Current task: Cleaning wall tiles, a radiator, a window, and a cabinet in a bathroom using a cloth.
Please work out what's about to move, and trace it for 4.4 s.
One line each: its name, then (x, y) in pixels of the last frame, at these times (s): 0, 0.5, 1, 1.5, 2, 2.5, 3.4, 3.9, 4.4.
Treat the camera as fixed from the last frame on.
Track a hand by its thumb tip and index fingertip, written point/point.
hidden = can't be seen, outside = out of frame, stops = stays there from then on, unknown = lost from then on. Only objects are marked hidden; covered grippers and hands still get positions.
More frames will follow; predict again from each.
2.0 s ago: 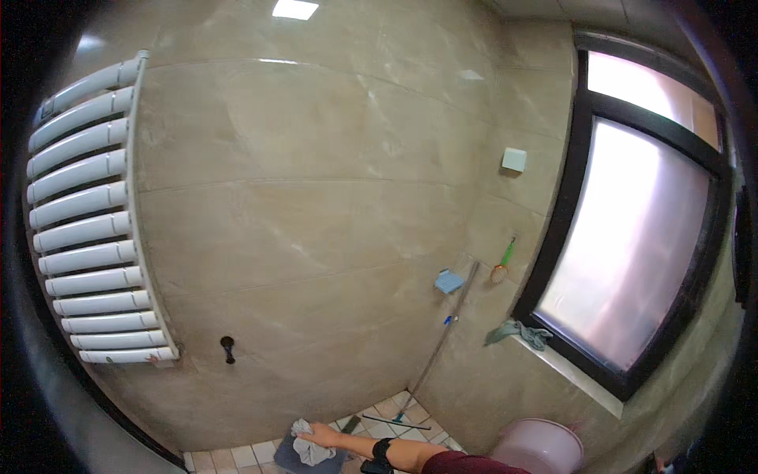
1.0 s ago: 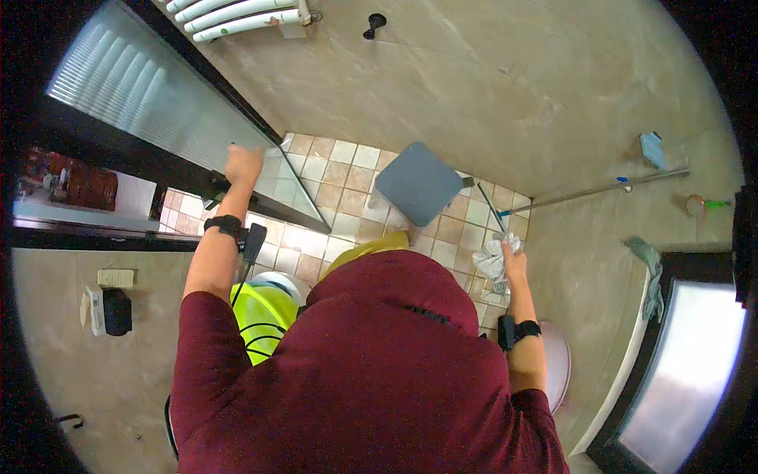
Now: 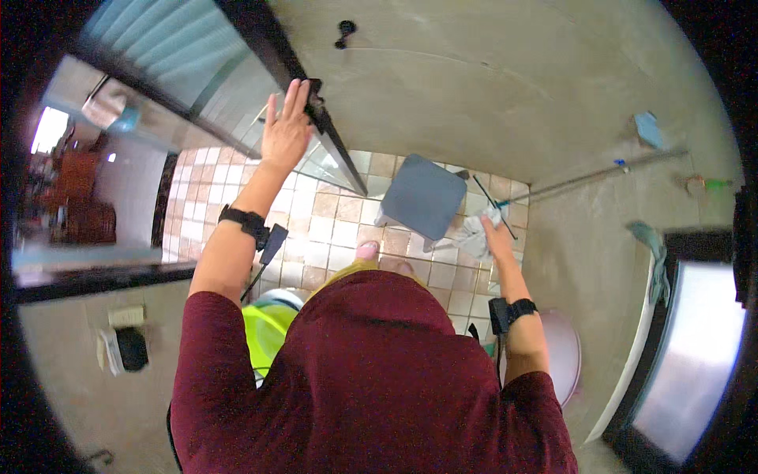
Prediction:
light gray cloth: (476, 235) (482, 249) (510, 264) (517, 270) (533, 278) (684, 265) (635, 264) hidden (635, 230)
black-framed glass door: (237, 89) (292, 128) (292, 128) (292, 128) hidden hidden hidden hidden hidden
left hand: (307, 122)/(304, 96) (401, 66)/(412, 49) outside (383, 1)/outside (412, 23)/(429, 0) (516, 57)/(534, 43) (544, 35)/(557, 16) unknown
right hand: (482, 217)/(489, 219) (486, 241)/(492, 247) (524, 262)/(542, 290) (529, 269)/(547, 292) (549, 277)/(568, 302) (696, 264)/(712, 258) (622, 269)/(626, 239) unknown

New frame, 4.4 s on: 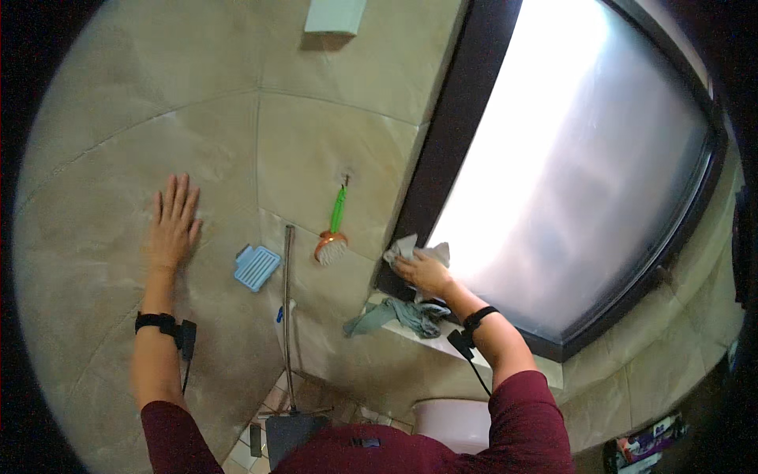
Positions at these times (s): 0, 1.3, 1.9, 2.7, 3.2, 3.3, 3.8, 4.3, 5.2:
light gray cloth: (415, 254) (399, 139) (410, 179) (353, 83) (280, 87) (291, 72) (272, 234) (243, 214) (215, 102)
right hand: (409, 273)/(393, 262) (400, 153)/(380, 132) (380, 192)/(417, 167) (340, 108)/(331, 89) (290, 98)/(280, 84) (297, 81)/(285, 67) (276, 219)/(269, 214) (265, 175)/(235, 181) (385, 98)/(399, 70)

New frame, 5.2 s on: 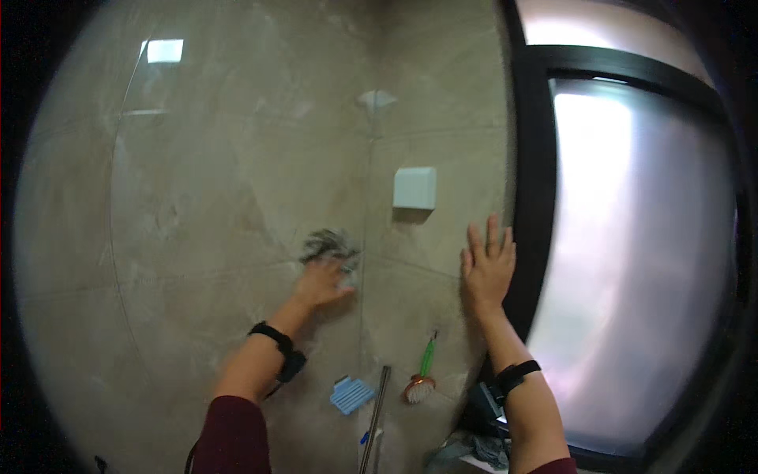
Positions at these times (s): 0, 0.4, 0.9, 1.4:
light gray cloth: (328, 251) (344, 270) (162, 228) (208, 360)
left hand: (350, 291)/(346, 267) (347, 294)/(362, 271) (199, 250)/(192, 216) (235, 389)/(238, 366)

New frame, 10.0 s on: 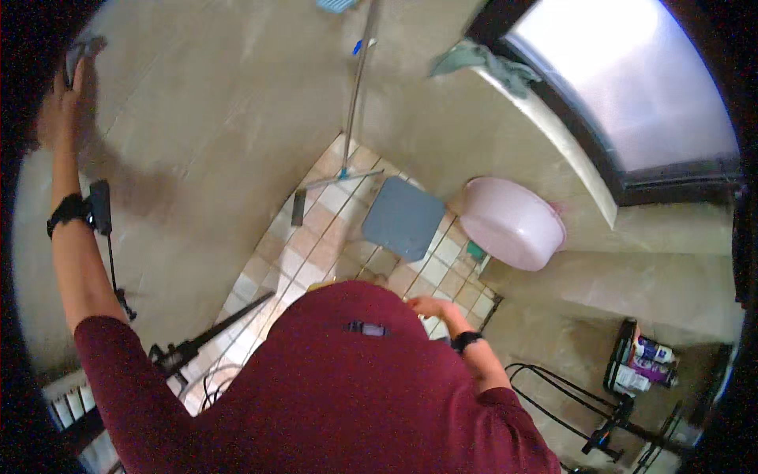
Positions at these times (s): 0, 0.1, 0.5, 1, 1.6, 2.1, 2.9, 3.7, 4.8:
light gray cloth: hidden hidden hidden hidden hidden (99, 57) (83, 75) (170, 79) (114, 149)
right hand: (405, 314)/(403, 311) (397, 319)/(394, 317) (391, 330)/(382, 322) (393, 318)/(384, 314) (446, 211)/(445, 197) (488, 239)/(487, 224) (528, 211)/(528, 199) (258, 52)/(233, 68) (135, 136)/(121, 145)

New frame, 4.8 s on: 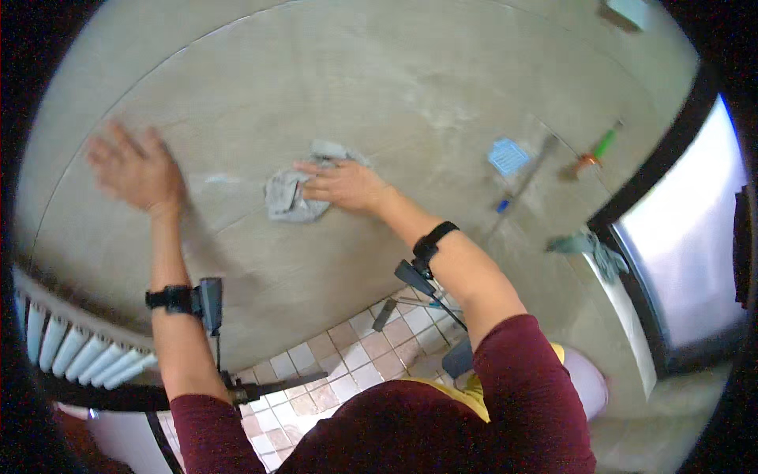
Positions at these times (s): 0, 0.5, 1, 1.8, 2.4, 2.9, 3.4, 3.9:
light gray cloth: (306, 187) (496, 221) (592, 339) (661, 350) (655, 343) (644, 371) (584, 246) (602, 300)
green cloth: (590, 251) (590, 251) (590, 251) (590, 251) (582, 248) (586, 256) (553, 276) (564, 257)
left hand: (159, 120)/(118, 111) (155, 113)/(127, 106) (218, 127)/(194, 107) (592, 261)/(591, 238) (587, 252)/(579, 235) (588, 262)/(587, 250) (548, 264)/(542, 260) (559, 250)/(557, 230)
right hand: (331, 192)/(314, 189) (502, 211)/(503, 201) (604, 331)/(600, 332) (654, 349)/(658, 348) (650, 350)/(655, 345) (635, 370)/(642, 366) (573, 254)/(574, 239) (594, 316)/(593, 306)

